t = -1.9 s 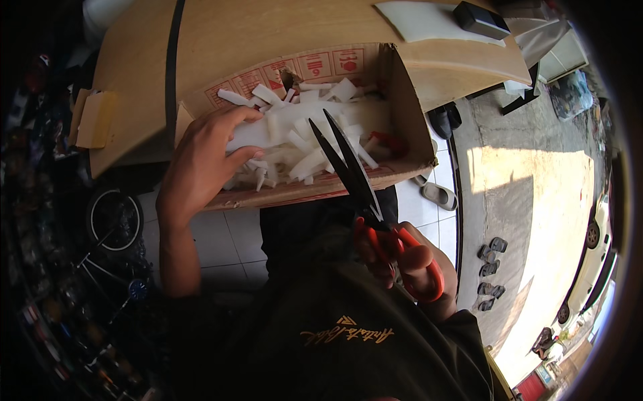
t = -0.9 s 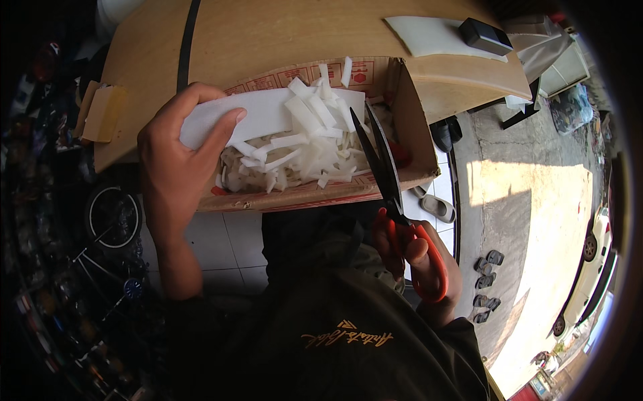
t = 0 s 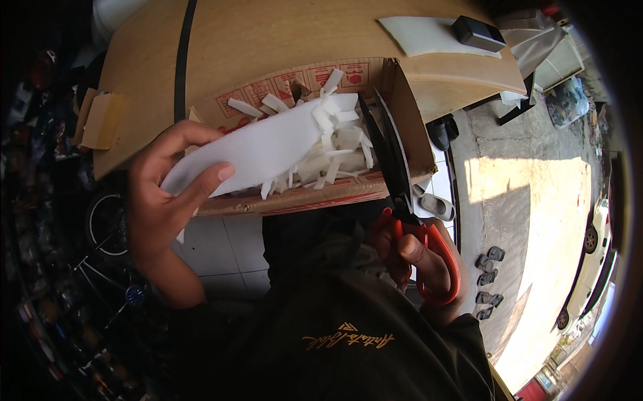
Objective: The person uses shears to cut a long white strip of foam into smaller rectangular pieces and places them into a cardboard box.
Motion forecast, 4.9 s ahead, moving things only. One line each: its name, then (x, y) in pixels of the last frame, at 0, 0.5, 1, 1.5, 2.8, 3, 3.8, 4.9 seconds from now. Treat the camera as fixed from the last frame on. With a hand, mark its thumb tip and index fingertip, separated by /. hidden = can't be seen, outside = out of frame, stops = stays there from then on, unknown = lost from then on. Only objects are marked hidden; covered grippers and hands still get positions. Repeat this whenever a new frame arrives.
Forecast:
red-handled shears: (405, 211) (355, 237) (370, 214) (322, 239) (399, 196) (430, 180) (391, 178) (373, 201)
long white foam strip: (253, 152) (271, 166) (238, 142) (252, 114) (213, 169) (216, 175) (362, 269) (293, 232)
left hand: (226, 157)/(220, 143) (225, 200)/(256, 167) (161, 163)/(162, 141) (213, 132)/(223, 133) (133, 192)/(140, 187) (146, 199)/(156, 190) (275, 182)/(271, 126) (276, 131)/(286, 116)
right hand: (404, 234)/(393, 262) (356, 274)/(365, 293) (383, 229)/(364, 273) (326, 265)/(346, 297) (419, 227)/(363, 258) (412, 227)/(381, 234) (353, 227)/(347, 208) (337, 239)/(343, 231)

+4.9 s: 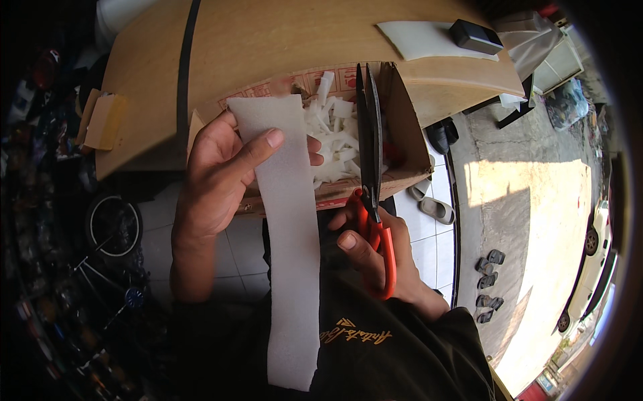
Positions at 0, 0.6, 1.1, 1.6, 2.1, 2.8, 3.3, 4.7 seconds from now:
red-handled shears: (371, 202) (381, 222) (370, 232) (369, 222) (369, 225) (372, 208) (372, 233) (361, 218)
long white foam strip: (293, 231) (190, 157) (264, 186) (286, 200) (284, 201) (271, 194) (270, 197) (275, 206)
left hand: (277, 134)/(287, 119) (167, 85)/(183, 68) (298, 146)/(297, 129) (315, 159)/(319, 147) (322, 164)/(323, 158) (291, 153)/(302, 152) (294, 146)/(295, 139) (311, 171)/(308, 175)
right hand: (336, 238)/(342, 231) (365, 272)/(371, 244) (361, 294)/(372, 254) (360, 285)/(373, 257) (358, 272)/(375, 262) (362, 255)/(371, 246) (361, 295)/(374, 258) (344, 269)/(365, 251)

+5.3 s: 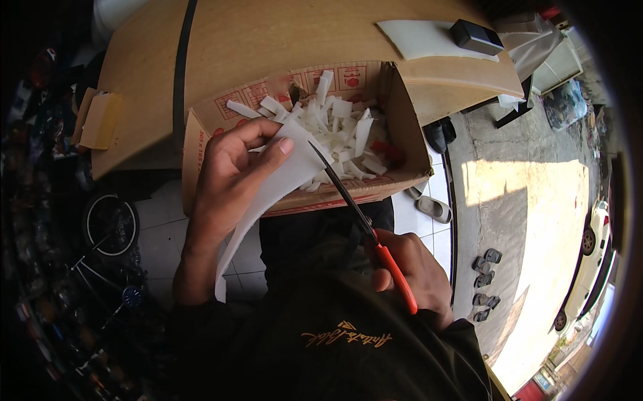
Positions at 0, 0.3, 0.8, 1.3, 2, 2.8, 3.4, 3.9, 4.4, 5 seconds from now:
red-handled shears: (366, 224) (366, 223) (368, 220) (365, 221) (374, 210) (368, 223) (370, 224) (368, 220) (370, 223) (364, 213)
long white foam strip: (259, 200) (263, 205) (262, 211) (265, 213) (258, 203) (263, 208) (264, 218) (262, 206) (261, 200) (265, 207)
left hand: (292, 141)/(293, 140) (299, 152)/(293, 140) (299, 167)/(295, 155) (306, 173)/(305, 163) (299, 163)/(300, 157) (306, 158)/(305, 154) (299, 175)/(300, 173) (297, 171)/(294, 172) (296, 156)/(297, 159) (302, 167)/(303, 166)
right hand: (363, 287)/(372, 259) (354, 285)/(370, 256) (355, 270)/(370, 258) (348, 287)/(370, 255) (360, 253)/(382, 248) (356, 289)/(375, 255) (367, 262)/(380, 264) (354, 278)/(379, 257) (356, 285)/(384, 261) (349, 256)/(375, 252)

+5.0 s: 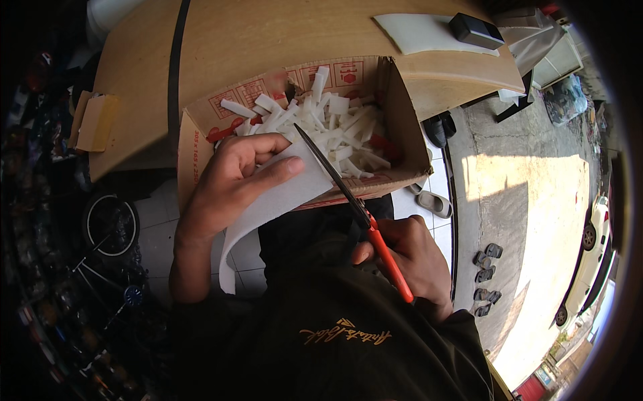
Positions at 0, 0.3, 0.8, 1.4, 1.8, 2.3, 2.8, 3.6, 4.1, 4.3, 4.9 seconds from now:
red-handled shears: (363, 213) (377, 224) (367, 220) (367, 221) (367, 221) (361, 211) (366, 221) (367, 219) (363, 217) (362, 217) (374, 224)
left hand: (298, 168)/(300, 166) (285, 141)/(293, 140) (299, 152)/(302, 148) (292, 162)/(295, 163) (303, 165)/(306, 168) (303, 161)/(302, 167) (290, 143)/(296, 141) (302, 151)/(305, 154) (303, 160)/(308, 157) (303, 162)/(304, 167) (294, 141)/(294, 138)
right hand: (348, 257)/(374, 252) (363, 286)/(384, 259) (351, 276)/(374, 252) (355, 277)/(383, 262) (354, 287)/(377, 256) (355, 259)/(374, 255) (361, 284)/(373, 256) (351, 271)/(371, 251) (347, 281)/(371, 250) (350, 273)/(373, 247) (364, 293)/(381, 256)

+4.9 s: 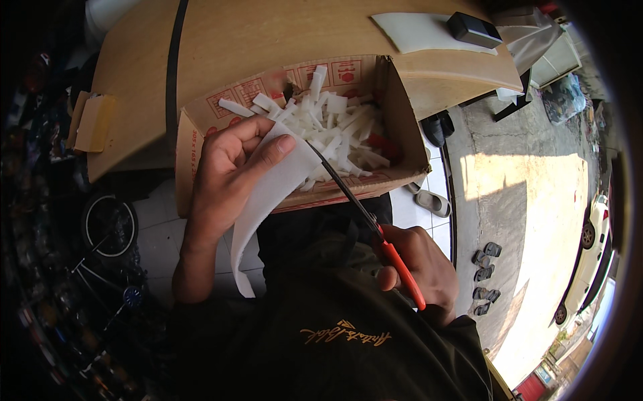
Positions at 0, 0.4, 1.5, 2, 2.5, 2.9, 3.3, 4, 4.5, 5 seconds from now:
red-handled shears: (372, 222) (365, 221) (367, 207) (367, 220) (365, 213) (374, 211) (373, 224) (370, 217) stops
left hand: (292, 138)/(292, 136) (300, 154)/(277, 130) (303, 172)/(300, 168) (305, 156)/(303, 152) (305, 160)/(300, 159) (304, 163)/(303, 158) (288, 152)/(294, 137) (288, 164)/(290, 157) (292, 157)/(296, 156) (290, 156)/(296, 157)
right hand: (362, 291)/(379, 254) (353, 287)/(375, 251) (349, 256)/(376, 241) (355, 282)/(380, 250) (371, 253)/(380, 250) (359, 256)/(392, 253) (359, 287)/(384, 257) (355, 269)/(381, 252) (355, 286)/(374, 252) (355, 271)/(377, 251)

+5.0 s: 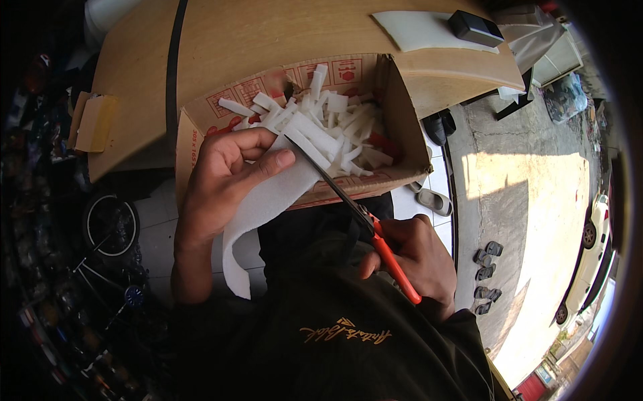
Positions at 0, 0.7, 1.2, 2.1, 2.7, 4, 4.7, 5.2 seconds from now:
left hand: (289, 155)/(295, 156) (301, 168)/(300, 173) (277, 143)/(282, 140) (290, 163)/(289, 161) (293, 164)/(294, 165) (297, 167)/(296, 163) (302, 163)/(300, 162) (302, 167)/(295, 167)
right hand: (355, 271)/(378, 251) (341, 270)/(377, 246) (362, 291)/(386, 255) (352, 269)/(375, 251) (351, 253)/(383, 238) (353, 276)/(372, 247) (359, 259)/(372, 249) (355, 259)/(376, 252)

